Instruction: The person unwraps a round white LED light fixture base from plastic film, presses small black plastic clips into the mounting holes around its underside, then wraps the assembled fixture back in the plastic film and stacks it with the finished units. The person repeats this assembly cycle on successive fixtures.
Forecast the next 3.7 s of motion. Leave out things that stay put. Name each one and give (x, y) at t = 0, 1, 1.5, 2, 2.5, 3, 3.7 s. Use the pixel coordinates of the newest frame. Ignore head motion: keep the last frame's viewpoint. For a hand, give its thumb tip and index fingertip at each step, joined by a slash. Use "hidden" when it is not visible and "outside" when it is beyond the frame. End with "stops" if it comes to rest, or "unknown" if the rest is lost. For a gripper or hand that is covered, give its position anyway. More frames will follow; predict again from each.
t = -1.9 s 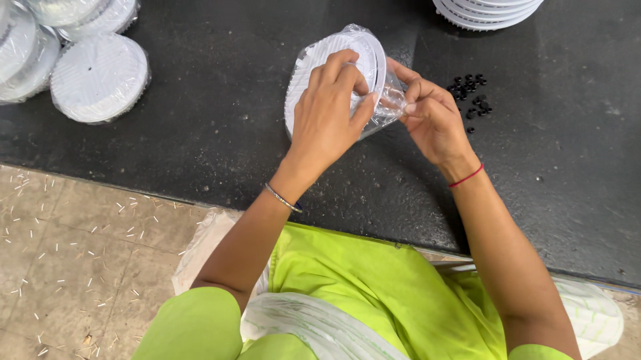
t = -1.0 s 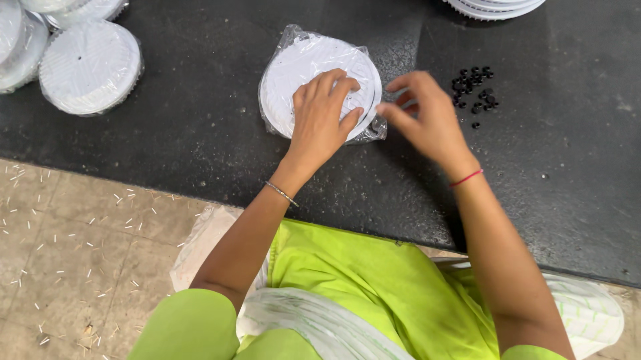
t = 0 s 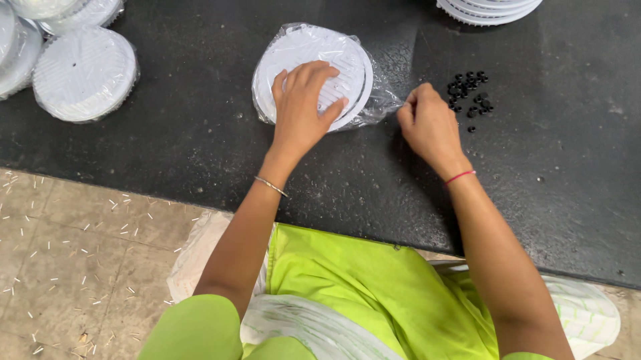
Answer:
white round ribbed fixture base: (311, 78) (327, 82) (336, 77) (336, 78) (341, 83) (332, 82) (345, 84)
clear plastic film bag: (335, 82) (332, 80) (345, 76) (350, 74) (356, 81) (346, 81) (350, 82)
left hand: (342, 98)/(333, 71) (302, 42)/(283, 32) (304, 42)/(287, 34) (288, 39)/(285, 46) (286, 44)/(284, 51) (279, 43)/(276, 49) (278, 33)/(283, 38)
right hand: (407, 102)/(415, 99) (396, 90)/(395, 85) (414, 74)/(426, 70) (398, 114)/(403, 106) (395, 106)/(396, 119) (412, 98)/(398, 93) (401, 91)/(395, 85)

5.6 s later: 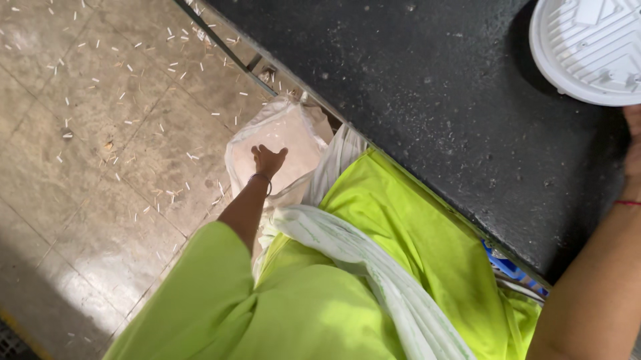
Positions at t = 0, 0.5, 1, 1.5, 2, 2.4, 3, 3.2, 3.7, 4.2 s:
white round ribbed fixture base: hidden (614, 29) (622, 26) (617, 27) (617, 28) (573, 49) (573, 90) stops
left hand: (293, 147)/(269, 144) (322, 166)/(324, 160) (300, 163)/(300, 160) outside outside outside (532, 14)/(544, 1) outside outside outside

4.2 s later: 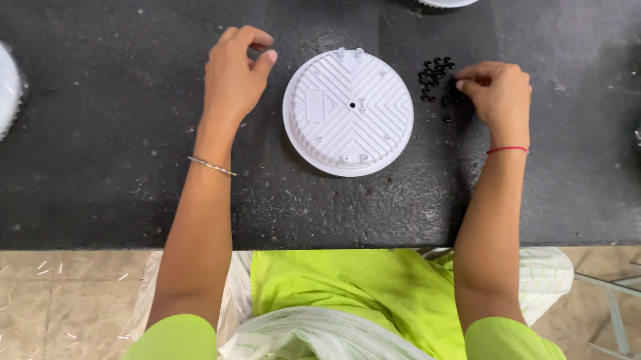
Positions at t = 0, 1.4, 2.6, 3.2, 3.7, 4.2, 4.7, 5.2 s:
small black plastic clip: hidden (456, 83) (370, 85) (357, 102) stops
right hand: (463, 85)/(464, 72) (466, 85)/(469, 73) (383, 93)/(381, 76) (367, 111)/(358, 93) (367, 112)/(361, 92) (365, 110)/(359, 94) (372, 111)/(362, 95) (386, 111)/(360, 106)

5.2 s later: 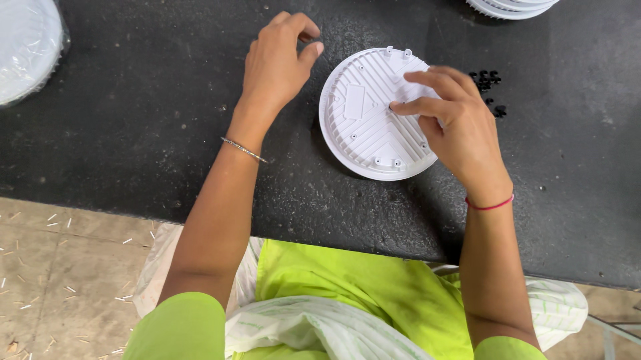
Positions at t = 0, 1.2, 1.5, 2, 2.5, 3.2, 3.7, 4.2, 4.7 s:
white round ribbed fixture base: (383, 113) (412, 149) (429, 141) (391, 72) outside outside stops
white round ribbed fixture base: hidden (349, 119) (349, 119) (349, 119) (349, 119) (349, 119) (349, 119) (413, 111) (416, 112)
small black plastic clip: (392, 106) (420, 142) (428, 130) hidden hidden hidden hidden hidden hidden
left hand: (318, 45)/(310, 34) (353, 35)/(352, 35) (327, 15)/(323, 10) outside outside outside (320, 90)/(333, 71) (309, 115)/(331, 101) (315, 106)/(332, 93)
right hand: (424, 118)/(398, 109) (477, 185)/(459, 165) (489, 173)/(476, 153) outside (414, 16)/outside (393, 11)/outside (468, 104)/(465, 83) (448, 147)/(432, 123) (446, 138)/(436, 121)

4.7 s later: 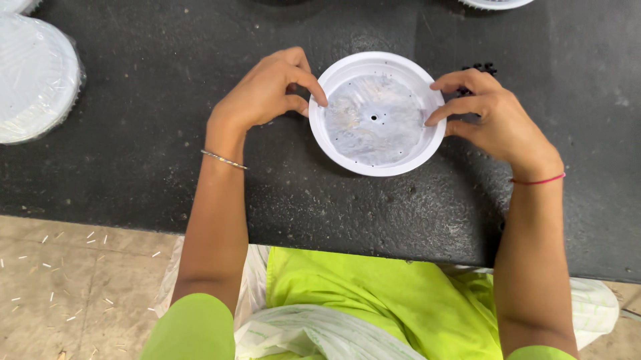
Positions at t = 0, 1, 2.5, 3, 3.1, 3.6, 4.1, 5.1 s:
white round ribbed fixture base: (378, 114) (366, 104) stops
small black plastic clip: hidden hidden hidden hidden (495, 88) (495, 83) (378, 93) (374, 99)
left hand: (309, 115)/(323, 101) (311, 83)/(321, 69) (314, 74)/(314, 67) (313, 74)/(315, 67) (313, 73)/(314, 67) (317, 72)/(317, 67) (319, 71)/(322, 65) (322, 71)/(321, 66)
right hand: (443, 135)/(429, 118) (477, 75)/(471, 69) (501, 94)/(504, 83) (511, 88)/(513, 75) (508, 91)/(510, 76) (501, 91)/(507, 72) (387, 99)/(381, 81) (389, 100)/(380, 85)

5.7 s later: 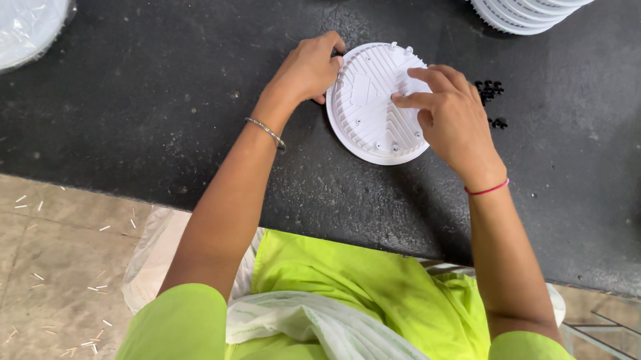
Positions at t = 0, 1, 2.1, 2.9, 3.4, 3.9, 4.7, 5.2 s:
white round ribbed fixture base: (383, 103) (394, 99) outside outside stops
film-wrapped white round fixture: (29, 28) (29, 28) (29, 28) (29, 28) (61, 21) (92, 14) (334, 99) (387, 126)
left hand: (340, 60)/(340, 53) (354, 44)/(354, 59) outside unknown
right hand: (427, 114)/(398, 103) (536, 87)/(535, 56) (536, 81)/(530, 66) (531, 87)/(524, 70) unknown

